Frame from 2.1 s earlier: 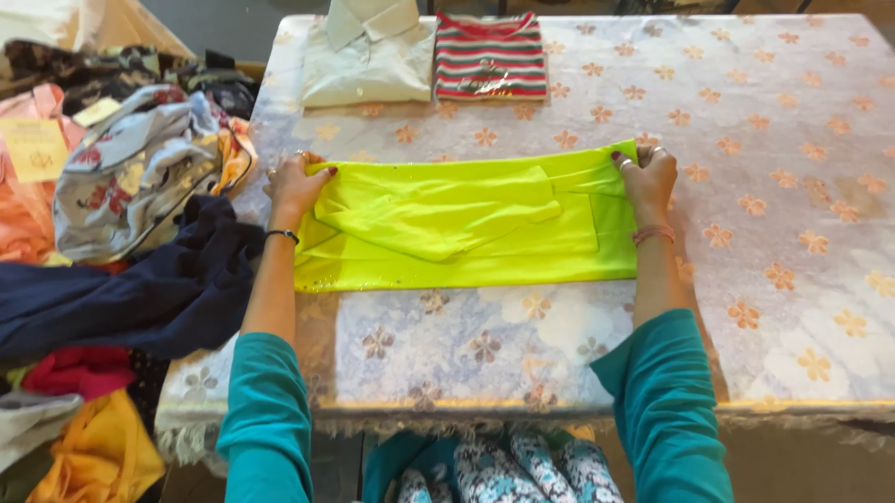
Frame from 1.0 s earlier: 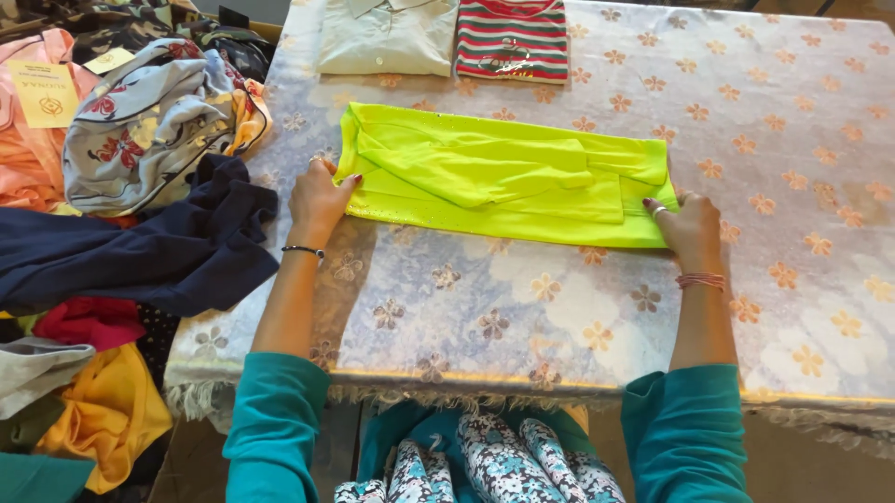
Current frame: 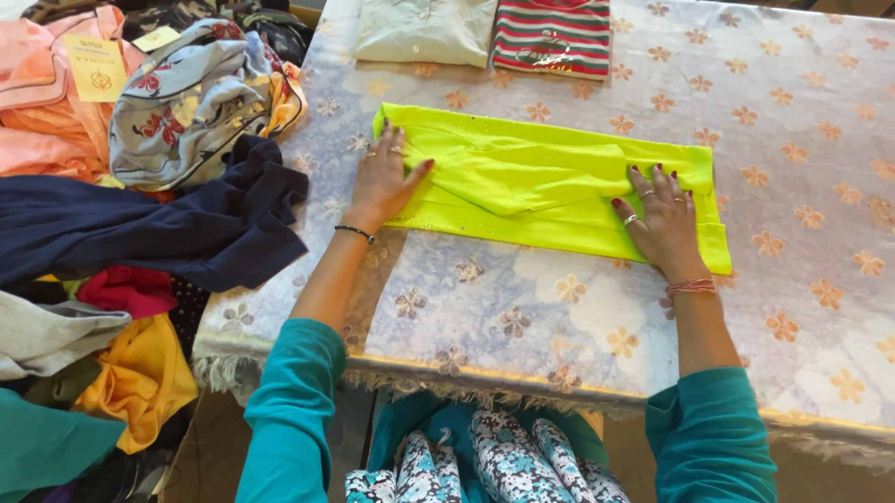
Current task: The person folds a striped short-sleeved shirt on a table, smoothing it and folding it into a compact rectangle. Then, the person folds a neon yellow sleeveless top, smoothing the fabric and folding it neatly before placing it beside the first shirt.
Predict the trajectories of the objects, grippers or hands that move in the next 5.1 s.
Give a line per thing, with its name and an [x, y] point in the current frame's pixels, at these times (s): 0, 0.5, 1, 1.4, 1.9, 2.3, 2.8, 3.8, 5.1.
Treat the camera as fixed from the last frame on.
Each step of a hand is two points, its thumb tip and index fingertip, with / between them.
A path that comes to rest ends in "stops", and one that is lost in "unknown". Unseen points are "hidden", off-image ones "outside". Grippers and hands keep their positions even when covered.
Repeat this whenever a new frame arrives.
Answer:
neon yellow top with rhinestones: [543, 186] [543, 186] [543, 186] [543, 186] [537, 187] [537, 187] [535, 188] [540, 194] [585, 193]
left hand: [430, 162]/[397, 126] [335, 102]/[345, 97] [353, 92]/[363, 87] [355, 98]/[365, 95] [389, 116]/[370, 122] [385, 125]/[372, 133] [384, 103]/[376, 93] [387, 112]/[363, 114] [510, 198]/[490, 118]
right hand: [616, 204]/[635, 168] [638, 196]/[661, 175] [644, 193]/[665, 177] [645, 195]/[667, 177] [644, 197]/[666, 178] [642, 196]/[665, 176] [645, 195]/[668, 174] [510, 221]/[521, 196] [551, 219]/[560, 208]

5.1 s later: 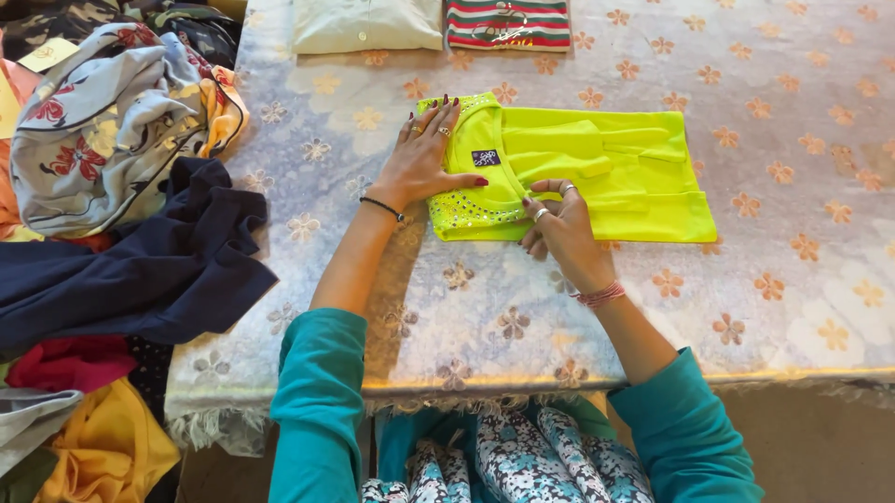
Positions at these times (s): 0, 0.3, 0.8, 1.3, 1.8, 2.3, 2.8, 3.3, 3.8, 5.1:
neon yellow top with rhinestones: [562, 172] [562, 171] [561, 175] [560, 176] [502, 176] [502, 176] [502, 176] [502, 176] [502, 176] [433, 171]
left hand: [484, 184]/[453, 100] [482, 185]/[450, 101] [485, 103]/[457, 78] [452, 70]/[442, 76] [261, 106]/[263, 105] [421, 160]/[391, 115] [490, 202]/[480, 141] [500, 224]/[500, 173] [653, 250]/[658, 211] [377, 195]/[380, 194]
right hand: [529, 202]/[536, 189] [539, 204]/[535, 190] [499, 212]/[515, 190] [482, 200]/[489, 180] [336, 331]/[325, 307] [526, 178]/[550, 131] [572, 145]/[601, 111] [640, 130]/[661, 107] [692, 132]/[685, 124] [401, 64]/[397, 27]

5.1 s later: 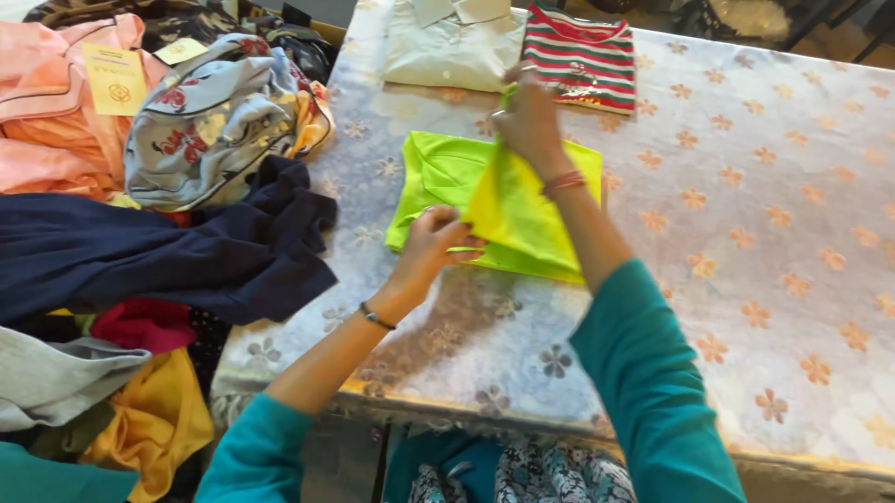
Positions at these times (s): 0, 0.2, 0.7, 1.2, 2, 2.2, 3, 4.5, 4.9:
neon yellow top with rhinestones: [520, 212] [495, 212] [491, 196] [492, 198] [504, 202] [502, 196] [657, 184] [559, 236] [559, 236]
left hand: [463, 224]/[464, 223] [415, 228]/[408, 222] [422, 219]/[401, 186] [429, 228]/[400, 194] [435, 241]/[409, 233] [434, 214]/[413, 206] [569, 181]/[564, 155] [557, 182]/[527, 141] [548, 195]/[518, 150]
right hand: [503, 110]/[509, 78] [438, 144]/[439, 119] [424, 133]/[421, 111] [441, 141]/[441, 129] [457, 141]/[463, 131] [529, 128]/[522, 114] [752, 204]/[766, 187] [563, 183]/[599, 155] [568, 208]/[605, 174]

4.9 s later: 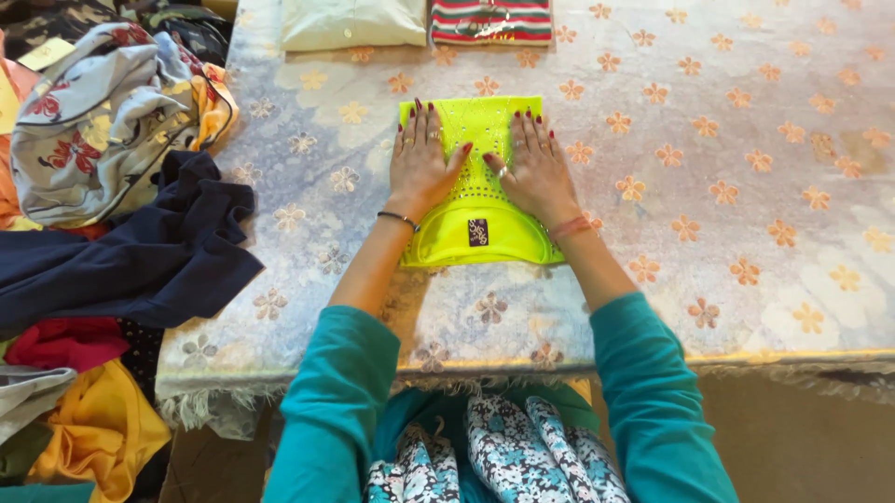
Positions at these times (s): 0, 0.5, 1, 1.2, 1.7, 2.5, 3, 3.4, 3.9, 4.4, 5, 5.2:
neon yellow top with rhinestones: [477, 180] [477, 180] [477, 180] [477, 180] [474, 193] [502, 200] [506, 197] [501, 193] [491, 205] [509, 218] [499, 223] [494, 224]
left hand: [467, 146]/[428, 106] [496, 193]/[458, 138] [475, 210]/[423, 165] [424, 172]/[402, 156] [432, 219]/[409, 226] [431, 206]/[389, 162] [470, 154]/[437, 126] [454, 151]/[442, 146] [421, 224]/[421, 233] [458, 151]/[456, 146] [513, 161]/[497, 154] [525, 165]/[508, 155]
right hand: [487, 156]/[520, 112] [490, 208]/[512, 150] [514, 264]/[522, 208] [548, 234]/[568, 233] [536, 247]/[558, 249] [610, 205]/[621, 189] [585, 218]/[601, 195] [591, 210]/[597, 191] [626, 156]/[625, 139] [619, 313]/[586, 286] [586, 322]/[600, 275] [611, 313]/[611, 276]

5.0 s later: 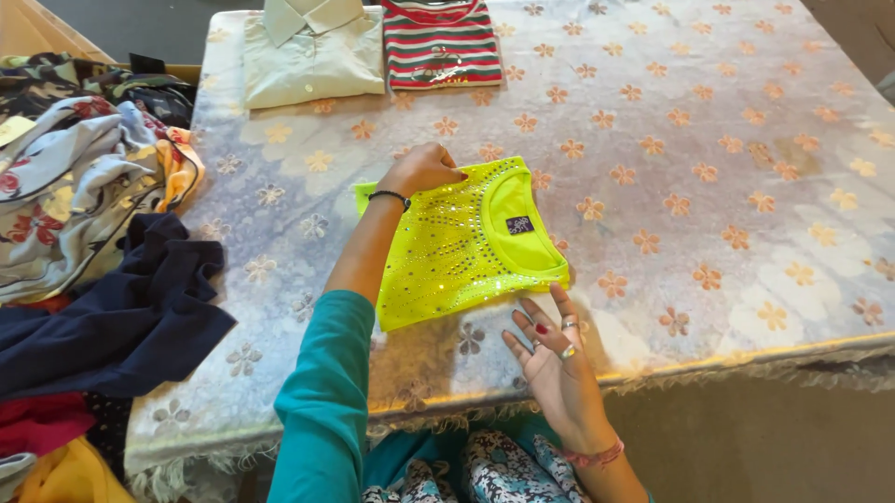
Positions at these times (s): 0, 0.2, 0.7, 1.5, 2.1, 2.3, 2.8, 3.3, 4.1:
neon yellow top with rhinestones: [457, 242] [453, 243] [450, 245] [473, 262] [479, 239] [482, 240] [480, 227] [477, 177] [450, 55]
left hand: [464, 181]/[450, 176] [476, 184]/[460, 176] [497, 203]/[498, 168] [387, 189]/[392, 194] [418, 219]/[393, 179] [423, 226]/[420, 175] [426, 222]/[417, 164] [422, 178]/[412, 117] [402, 54]/[380, 24]
right hand: [539, 328]/[551, 282] [562, 317]/[562, 282] [538, 285]/[554, 259] [555, 178]/[547, 170] [551, 205]/[547, 178] [541, 207]/[533, 180] [538, 206]/[530, 164] [538, 157]/[530, 110] [495, 30]/[501, 8]

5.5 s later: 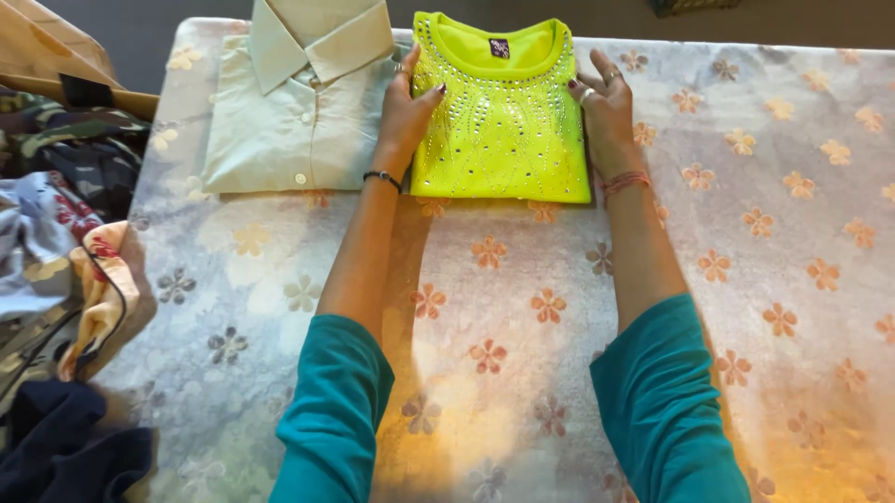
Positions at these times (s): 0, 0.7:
neon yellow top with rhinestones: [498, 113] [475, 108]
left hand: [441, 90]/[418, 43] [411, 184]/[400, 161]
right hand: [577, 89]/[598, 47] [568, 190]/[569, 165]

